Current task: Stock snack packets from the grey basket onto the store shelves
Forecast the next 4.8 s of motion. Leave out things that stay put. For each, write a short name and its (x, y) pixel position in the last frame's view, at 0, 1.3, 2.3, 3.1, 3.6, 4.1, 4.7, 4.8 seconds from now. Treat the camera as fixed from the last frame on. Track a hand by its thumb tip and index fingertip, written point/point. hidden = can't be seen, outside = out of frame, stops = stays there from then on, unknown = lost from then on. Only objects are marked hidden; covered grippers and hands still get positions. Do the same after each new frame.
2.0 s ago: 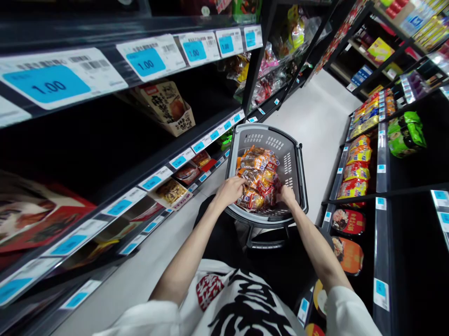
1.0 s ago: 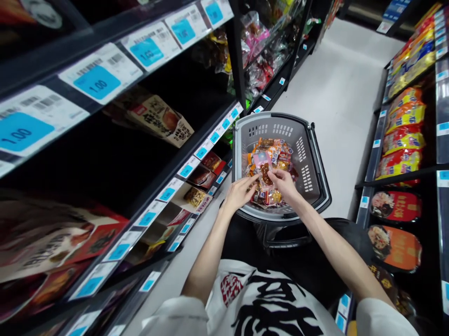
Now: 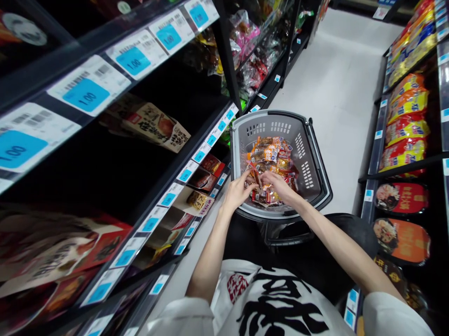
left hand: (256, 184)/(254, 171) (251, 180)/(249, 183) (251, 181)/(247, 185) (249, 181)/(248, 177) stops
right hand: (261, 174)/(260, 180) (259, 179)/(260, 181) (258, 181)/(258, 186) (260, 181)/(259, 188) stops

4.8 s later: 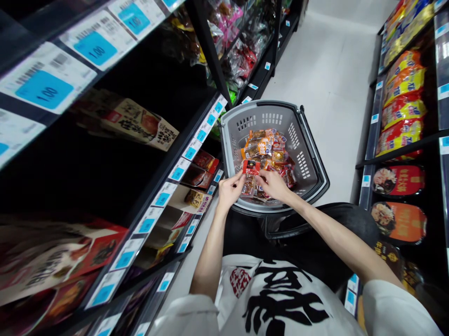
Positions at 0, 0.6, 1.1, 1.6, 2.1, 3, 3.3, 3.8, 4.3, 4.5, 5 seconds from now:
right hand: (256, 176)/(257, 184) (256, 177)/(257, 184) (257, 177)/(258, 184) (257, 177)/(259, 183) (257, 178)/(259, 184) (258, 177)/(258, 183) (259, 172)/(259, 178) (259, 173)/(258, 179) (256, 183)/(258, 178) (255, 182)/(258, 178) (249, 192)/(255, 183)

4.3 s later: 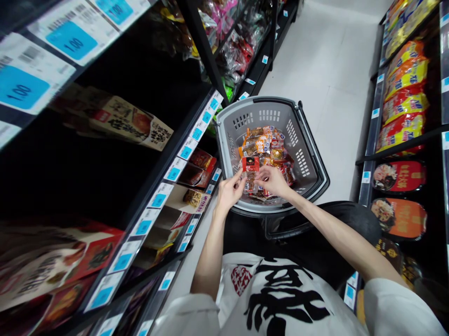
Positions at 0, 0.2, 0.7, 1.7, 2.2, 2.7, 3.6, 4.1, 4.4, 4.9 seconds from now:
left hand: (245, 179)/(243, 168) (245, 178)/(243, 168) (243, 177)/(242, 168) (243, 177)/(242, 168) (245, 177)/(243, 168) (245, 179)/(245, 171) (246, 178)/(246, 170) (254, 185)/(251, 169) (246, 181)/(249, 168) (252, 187)/(253, 170)
right hand: (254, 182)/(257, 177) (254, 181)/(256, 177) (247, 191)/(253, 182) (250, 184)/(254, 181) (248, 179)/(252, 181) (250, 181)/(253, 181) (252, 172)/(256, 183) (255, 169)/(256, 169) (252, 173)/(253, 169) (256, 167)/(256, 173)

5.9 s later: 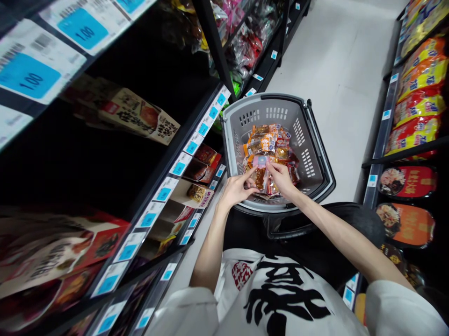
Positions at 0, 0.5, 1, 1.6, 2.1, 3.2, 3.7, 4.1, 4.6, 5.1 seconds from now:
small red and clear snack packet: (260, 173) (262, 172) (263, 171) (261, 170) (262, 170) (252, 168) (247, 180) (231, 195) (17, 295) hidden
left hand: (257, 190)/(258, 166) (258, 187)/(255, 166) (258, 188)/(256, 166) (255, 185)/(254, 165) (255, 181)/(255, 165) (250, 179)/(247, 173) (243, 191)/(244, 186) (228, 216)/(234, 201) (57, 317)/(35, 303) outside
right hand: (265, 162)/(267, 173) (267, 159)/(269, 171) (268, 158)/(269, 169) (267, 158)/(268, 169) (265, 161)/(265, 166) (256, 171)/(257, 172) (253, 189)/(247, 187) (243, 203)/(232, 192) (242, 200)/(236, 186) (241, 199)/(235, 186)

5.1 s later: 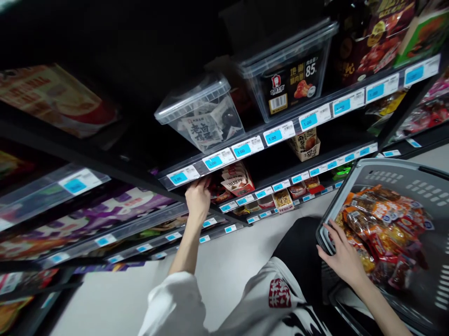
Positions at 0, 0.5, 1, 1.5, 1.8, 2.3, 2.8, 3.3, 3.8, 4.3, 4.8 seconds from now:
small red and clear snack packet: hidden hidden hidden hidden hidden hidden hidden hidden (378, 236) (362, 235) (364, 229)
right hand: (321, 241)/(323, 225) (321, 243)/(322, 226) (320, 243)/(321, 226) (313, 247)/(320, 226) (343, 234)/(342, 225) (377, 259)/(385, 257) (383, 262)/(393, 262) (384, 258)/(394, 258) (385, 246)/(376, 234) (370, 234)/(369, 227) (381, 237)/(380, 226)

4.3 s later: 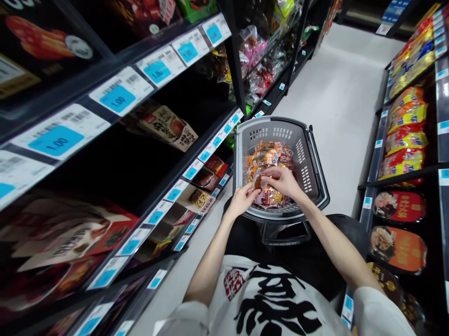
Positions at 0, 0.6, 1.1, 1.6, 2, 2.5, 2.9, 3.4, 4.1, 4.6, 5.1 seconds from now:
small red and clear snack packet: (260, 182) (261, 177) (249, 188) (245, 193) (249, 194) (251, 194) (253, 197) (262, 188) (258, 184) stops
left hand: (259, 190)/(259, 189) (252, 183)/(248, 175) (242, 176)/(243, 188) (235, 174)/(237, 189) (239, 173)/(243, 188) (245, 175)/(246, 172) (250, 179)/(252, 174) (250, 179)/(247, 180) (258, 184)/(256, 175) (254, 185)/(253, 174) (251, 183)/(252, 176)
right hand: (261, 179)/(260, 174) (269, 176)/(267, 169) (248, 189)/(249, 199) (247, 190)/(253, 205) (251, 189)/(251, 204) (251, 192)/(254, 192) (254, 187)/(257, 189) (264, 175)/(270, 182) (258, 178)/(256, 179) (259, 175)/(259, 179) (261, 175)/(261, 178)

